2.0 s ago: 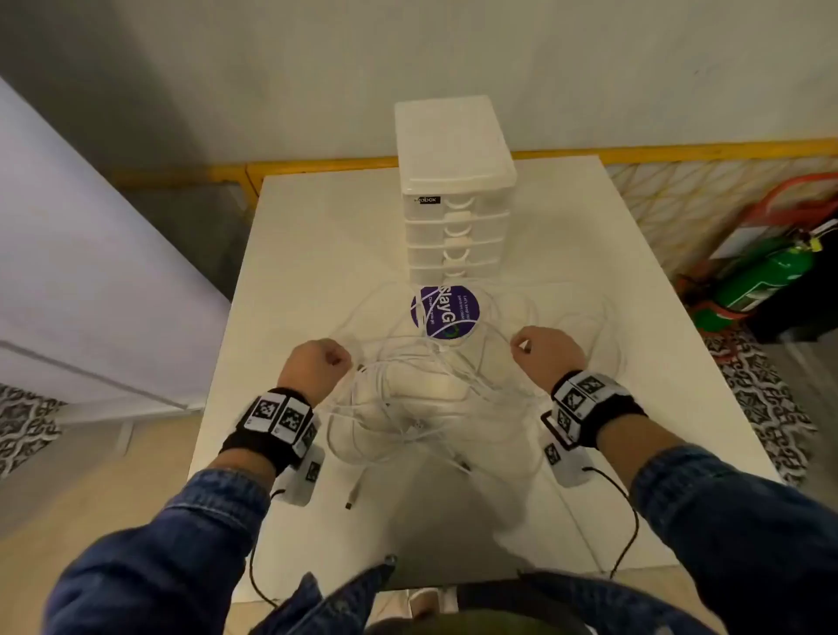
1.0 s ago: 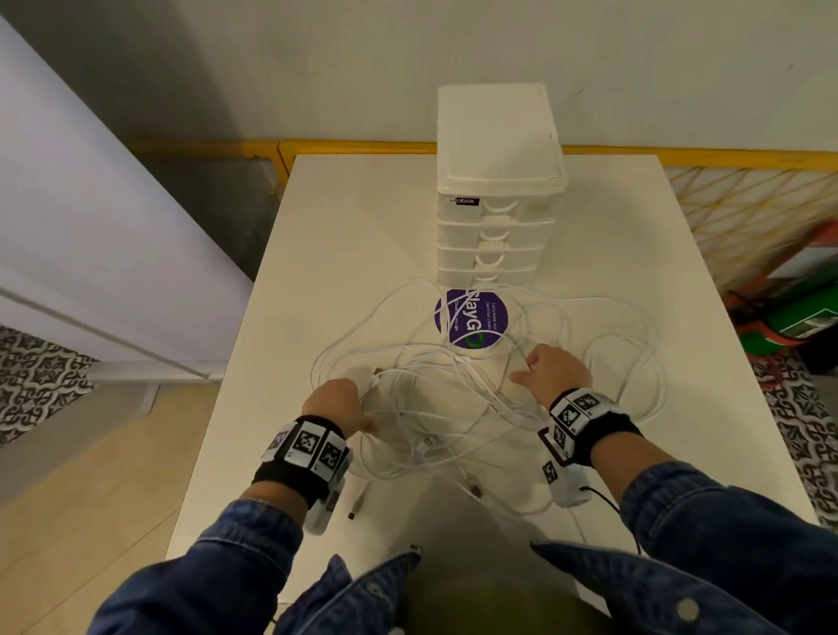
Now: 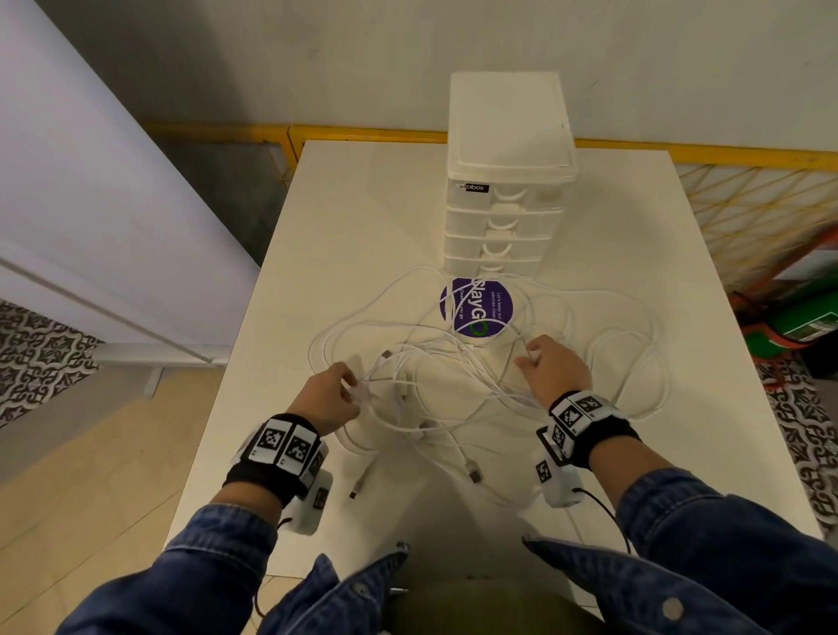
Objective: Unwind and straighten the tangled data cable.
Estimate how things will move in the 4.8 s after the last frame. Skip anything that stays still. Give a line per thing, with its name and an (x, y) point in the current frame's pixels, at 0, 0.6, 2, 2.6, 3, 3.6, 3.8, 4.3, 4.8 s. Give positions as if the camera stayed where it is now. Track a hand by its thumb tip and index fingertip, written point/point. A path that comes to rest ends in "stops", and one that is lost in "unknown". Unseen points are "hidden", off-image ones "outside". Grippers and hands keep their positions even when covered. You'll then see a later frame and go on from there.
bunch of white data cables: (456, 376) (453, 373) (453, 367) (447, 363) (452, 356) (446, 356) (447, 356) (430, 362) (429, 360)
left hand: (354, 404)/(354, 386) (327, 356)/(326, 343) (340, 341)/(357, 333) (354, 331)/(326, 329) (315, 346)/(347, 321) (354, 343)/(337, 338) (332, 354)/(321, 344) (309, 396)/(316, 385) (268, 369)/(266, 369)
right hand: (518, 359)/(529, 349) (537, 354)/(536, 335) (458, 392)/(459, 367) (534, 310)/(537, 311) (527, 309)/(536, 291) (412, 396)/(421, 350) (422, 374)/(439, 382) (452, 334)/(478, 352) (480, 316)/(499, 344)

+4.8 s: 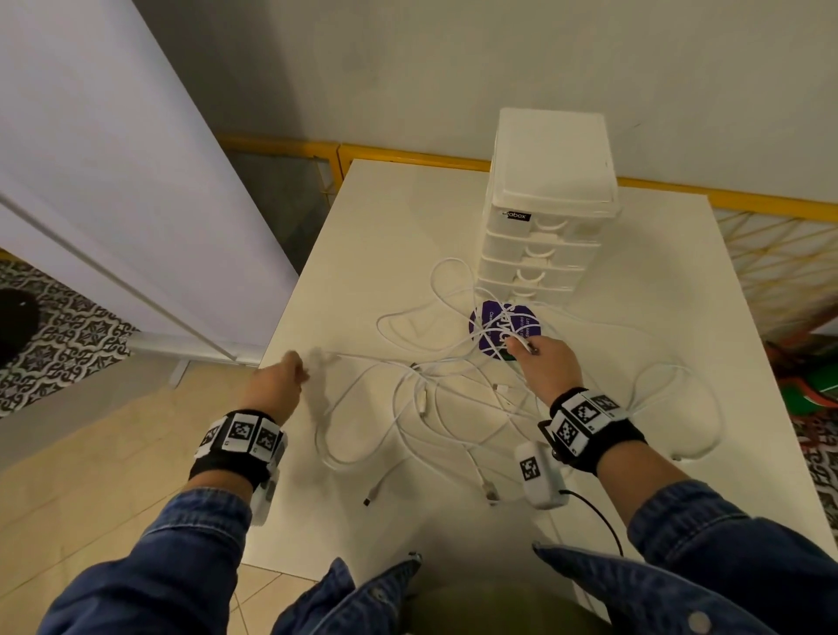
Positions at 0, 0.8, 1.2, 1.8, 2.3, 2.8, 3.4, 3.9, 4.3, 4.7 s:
bunch of white data cables: (456, 377) (481, 375) (485, 376) (480, 378) (488, 380) (480, 380) (489, 393) (495, 391) (483, 388) (483, 387)
left hand: (301, 369)/(299, 370) (387, 350)/(384, 357) (411, 377)/(397, 391) (335, 298)/(334, 298) (463, 358)/(457, 371) (469, 416)/(474, 420) (479, 511)/(492, 491) (479, 446)/(479, 438) (458, 437)/(455, 426) (473, 430)/(451, 421)
right hand: (511, 339)/(526, 369) (547, 341)/(565, 372) (521, 350)/(536, 369) (615, 344)/(596, 364) (554, 332)/(548, 351) (547, 389)/(546, 386) (582, 419)/(581, 414) (508, 455)/(524, 454) (485, 493)/(464, 485) (484, 485)/(477, 480)

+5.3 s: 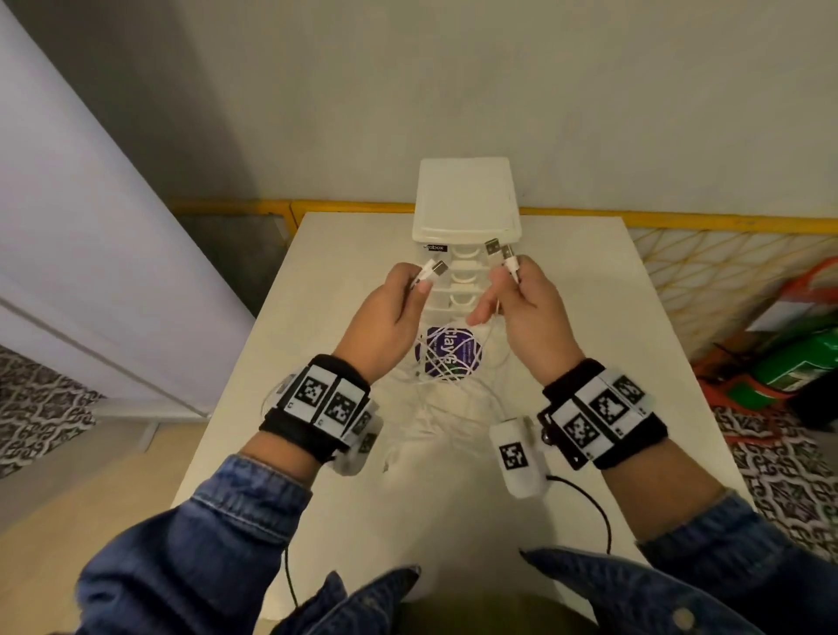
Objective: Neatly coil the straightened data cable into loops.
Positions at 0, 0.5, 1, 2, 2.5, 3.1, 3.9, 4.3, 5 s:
bunch of white data cables: (448, 364) (452, 371) (454, 383) (442, 384) (449, 379) (459, 388) (458, 390) (458, 385) (464, 410)
left hand: (428, 279)/(427, 286) (441, 301)/(447, 324) (455, 331)/(457, 351) (437, 330)/(441, 324) (439, 313)/(441, 288) (446, 324)/(465, 317) (467, 332)/(467, 317) (450, 315)/(453, 314) (477, 321)/(473, 355)
right hand: (495, 269)/(486, 282) (461, 322)/(445, 322) (456, 344)/(447, 340) (449, 352)/(441, 370) (461, 346)/(448, 358) (469, 353)/(452, 362) (459, 359)/(455, 370) (449, 373)/(450, 383) (463, 347)/(452, 349)

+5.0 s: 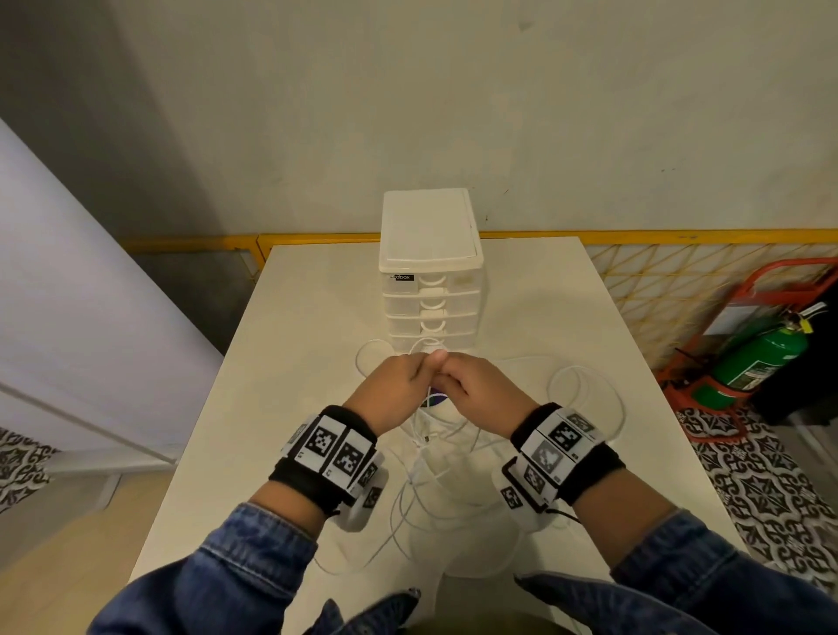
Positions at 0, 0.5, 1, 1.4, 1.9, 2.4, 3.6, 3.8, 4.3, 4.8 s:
bunch of white data cables: (439, 439) (451, 420) (457, 388) (451, 380) (425, 384) (443, 392) (432, 368) (431, 363) (442, 357) (415, 333)
left hand: (444, 348)/(444, 382) (344, 233)/(322, 278) (368, 303)/(361, 346) (416, 310)/(393, 361) (326, 200)/(358, 214) (408, 304)/(405, 331) (397, 247)/(402, 287) (414, 252)/(414, 292) (419, 266)/(422, 311) (301, 176)/(340, 194)
right hand: (433, 375)/(422, 378) (438, 392)/(444, 402) (470, 313)/(460, 306) (491, 275)/(479, 271) (414, 390)/(411, 400) (452, 344)/(433, 339) (423, 351)/(453, 276) (427, 320)/(421, 319) (453, 308)/(442, 315) (439, 371)/(423, 382)

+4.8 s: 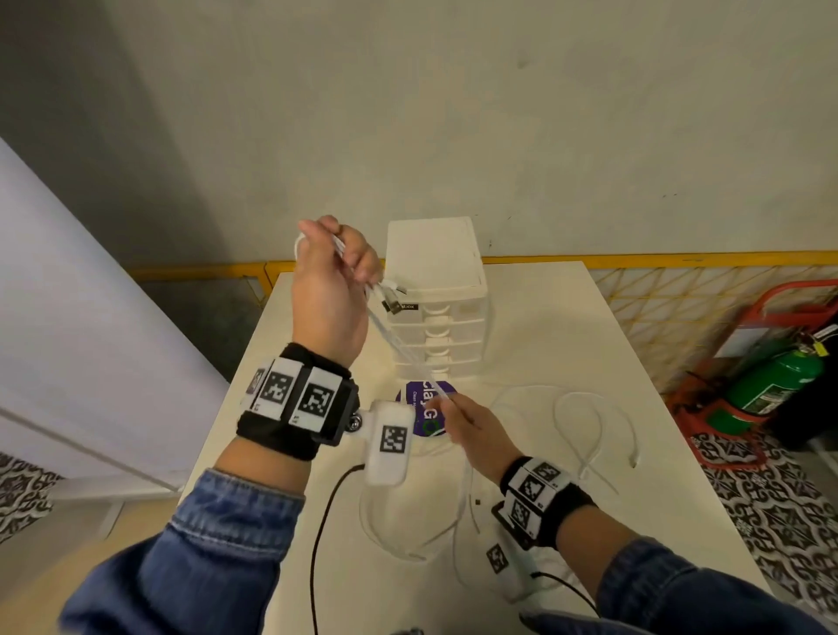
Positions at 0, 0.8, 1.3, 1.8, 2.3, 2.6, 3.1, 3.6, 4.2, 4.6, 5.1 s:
bunch of white data cables: (419, 367) (443, 407) (446, 392) (418, 341) (430, 348) (402, 328) (374, 345) (409, 371) (432, 413) (440, 404) (420, 358)
left hand: (306, 217)/(343, 234) (434, 356)/(435, 408) (431, 320)/(428, 360) (363, 256)/(375, 293) (405, 269)/(410, 312) (335, 246)/(351, 283) (349, 267)/(373, 292) (426, 327)/(409, 357) (445, 349)/(432, 411) (458, 364)/(428, 404) (395, 289)/(377, 326)
right hand: (444, 403)/(428, 414) (463, 349)/(464, 362) (445, 407)/(450, 421) (454, 415)/(478, 359) (437, 343)/(430, 358) (457, 354)/(448, 356) (407, 409)/(428, 421) (411, 388)/(412, 373) (424, 398)/(428, 338) (441, 382)/(435, 358) (468, 397)/(477, 403)

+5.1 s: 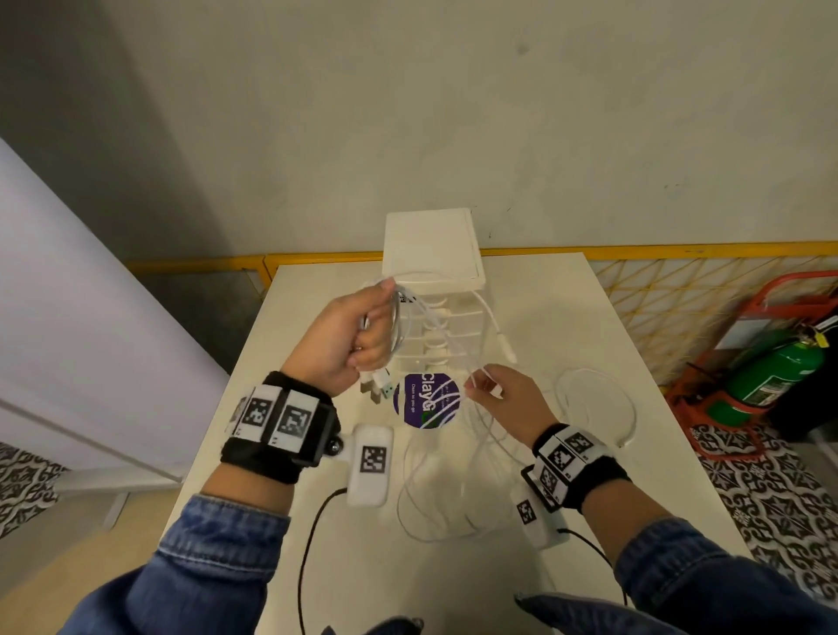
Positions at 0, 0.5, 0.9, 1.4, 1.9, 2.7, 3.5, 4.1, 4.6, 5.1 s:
bunch of white data cables: (416, 351) (421, 357) (421, 363) (400, 337) (381, 341) (422, 405) (433, 406) (430, 408) (427, 400) (438, 399)
left hand: (390, 282)/(373, 319) (412, 314)/(386, 340) (410, 291)/(396, 336) (338, 259)/(383, 292) (361, 271)/(374, 302) (434, 338)/(441, 391) (451, 354)/(429, 409) (456, 398)/(436, 411) (432, 353)/(417, 379) (472, 419)/(430, 439)
right hand: (466, 389)/(474, 395) (500, 366)/(481, 323) (433, 354)/(425, 338) (446, 362)/(437, 379) (406, 398)/(395, 373) (419, 383)/(435, 368) (418, 417)/(418, 371) (429, 398)/(412, 380) (453, 397)/(445, 374) (509, 327)/(490, 327)

